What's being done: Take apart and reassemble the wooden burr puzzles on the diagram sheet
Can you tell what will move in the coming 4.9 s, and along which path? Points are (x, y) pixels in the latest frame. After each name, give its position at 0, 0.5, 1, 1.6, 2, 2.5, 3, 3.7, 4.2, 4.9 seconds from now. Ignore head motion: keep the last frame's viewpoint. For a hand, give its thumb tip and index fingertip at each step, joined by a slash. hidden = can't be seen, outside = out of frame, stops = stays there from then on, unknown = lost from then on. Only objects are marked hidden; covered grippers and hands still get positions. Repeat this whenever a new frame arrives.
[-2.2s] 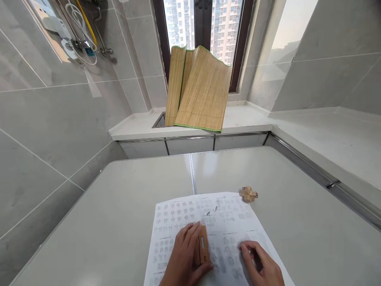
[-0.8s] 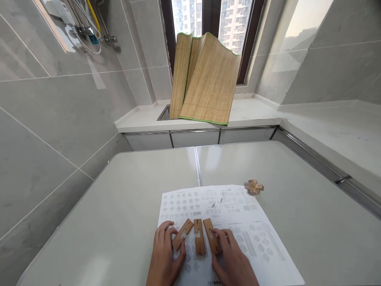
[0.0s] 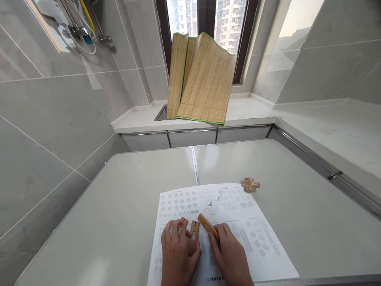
flat wooden piece with oval slot: (208, 226) (209, 227) (212, 226) (207, 225) (203, 227) (201, 229) (180, 236) (165, 244) (190, 231) hidden
flat notched wooden piece with dark mark: (193, 237) (189, 237) (202, 237) (201, 235) (203, 229) (206, 226) (182, 228) (169, 237) (194, 228) hidden
flat C-notched wooden piece: (183, 224) (183, 224) (183, 224) (183, 224) (183, 224) (183, 224) (186, 228) (190, 234) (218, 240) hidden
left hand: (193, 242)/(191, 238) (187, 243)/(182, 242) (196, 242)/(196, 255) (195, 240)/(195, 254) (198, 235)/(199, 249) (203, 234)/(205, 242) (179, 237)/(183, 238) (162, 249)/(166, 260) (188, 236)/(191, 244) (192, 243)/(195, 250)
right hand: (212, 232)/(212, 237) (212, 233)/(211, 238) (215, 234)/(211, 234) (217, 240)/(209, 223) (213, 245)/(206, 225) (213, 246)/(202, 229) (207, 249)/(205, 224) (191, 232)/(199, 208) (223, 227)/(224, 250) (198, 240)/(192, 233)

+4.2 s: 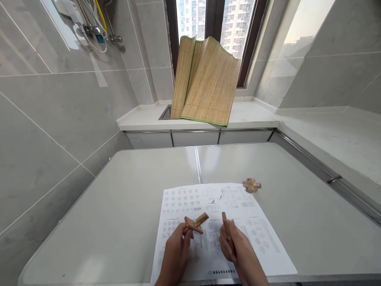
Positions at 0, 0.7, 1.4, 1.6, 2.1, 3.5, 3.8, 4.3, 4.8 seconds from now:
three-slat wooden cross puzzle: hidden (201, 227) (202, 228) (203, 230) (204, 229) (256, 205) (263, 201) stops
left hand: (191, 230)/(194, 238) (196, 237)/(197, 243) (197, 239)/(198, 248) (197, 239)/(200, 244) (197, 238)/(202, 238) (201, 240)/(205, 241) (201, 240)/(205, 242) (183, 234)/(182, 240) (173, 241)/(162, 251)
right hand: (226, 221)/(227, 243) (202, 233)/(195, 227) (205, 231)/(204, 223) (205, 229)/(204, 224) (211, 236)/(215, 244) (262, 210)/(269, 219) (267, 202)/(273, 210) (246, 226)/(250, 235) (247, 227)/(249, 234)

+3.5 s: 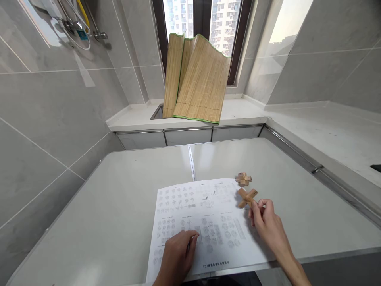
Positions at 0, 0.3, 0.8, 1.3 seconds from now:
three-slat wooden cross puzzle: (247, 199) (254, 195) stops
left hand: (195, 237)/(200, 238) (195, 237)/(199, 238) (178, 233)/(177, 239) (167, 241)/(157, 252)
right hand: (252, 203)/(259, 211) (257, 195)/(263, 202) (238, 219)/(242, 228) (239, 220)/(242, 227)

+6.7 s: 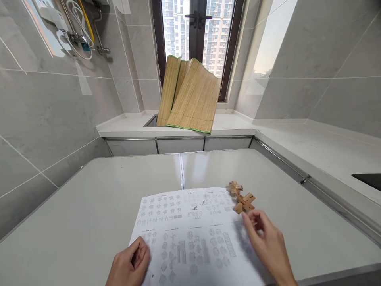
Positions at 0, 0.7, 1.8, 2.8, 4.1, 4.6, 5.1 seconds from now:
small light wooden burr puzzle: (234, 189) (226, 185) (175, 206) (175, 207) (172, 208) (172, 208) (165, 204)
right hand: (240, 215)/(244, 222) (231, 183)/(231, 184) (182, 209)/(179, 207) (183, 205)/(181, 203) (179, 216)/(177, 203) (178, 217)/(178, 204) (184, 213)/(184, 199)

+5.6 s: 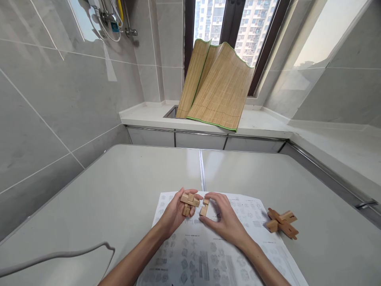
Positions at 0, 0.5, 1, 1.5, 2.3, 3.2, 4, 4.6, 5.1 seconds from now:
three-slat wooden cross puzzle: (282, 223) (282, 223) (282, 223) (282, 223) (282, 223) (282, 223) (282, 223) (280, 220) (216, 200)
small light wooden burr puzzle: (189, 203) (193, 209) (195, 210) (196, 210) (195, 202) (196, 214) (166, 193) (160, 194) (160, 194)
small notched wooden block: hidden hidden hidden (199, 202) (215, 202) hidden hidden hidden hidden
left hand: (185, 188)/(198, 192) (190, 191)/(203, 198) (192, 194)/(205, 200) (190, 192)/(203, 195) (197, 207)/(201, 193) (201, 219)/(208, 206) (172, 191)/(169, 188) (181, 198)/(183, 192) (201, 214)/(198, 199)
right hand: (205, 216)/(204, 200) (205, 211)/(200, 208) (204, 212)/(201, 212) (209, 206)/(204, 209) (218, 207)/(224, 213) (205, 215)/(208, 218) (257, 221)/(257, 225) (283, 220)/(292, 245) (226, 202)/(228, 216)

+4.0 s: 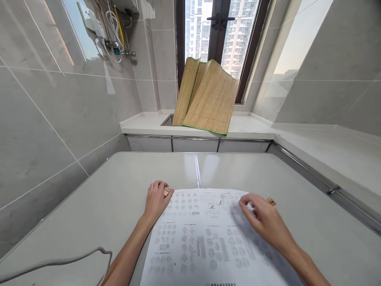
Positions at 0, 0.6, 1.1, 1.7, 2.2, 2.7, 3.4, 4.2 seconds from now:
three-slat wooden cross puzzle: (270, 203) (263, 206) (208, 191) (195, 192) (195, 195) (201, 189) stops
left hand: (172, 189)/(169, 188) (180, 194)/(182, 189) (197, 205)/(195, 194) (198, 197)/(195, 186) (202, 203)/(197, 187) (194, 195)/(197, 189) (193, 197)/(197, 192) (192, 197)/(194, 196)
right hand: (242, 205)/(242, 209) (265, 206)/(274, 226) (217, 192)/(219, 204) (203, 196)/(203, 206) (197, 201)/(194, 204) (202, 196)/(198, 199) (203, 196)/(199, 201) (202, 197)/(200, 204)

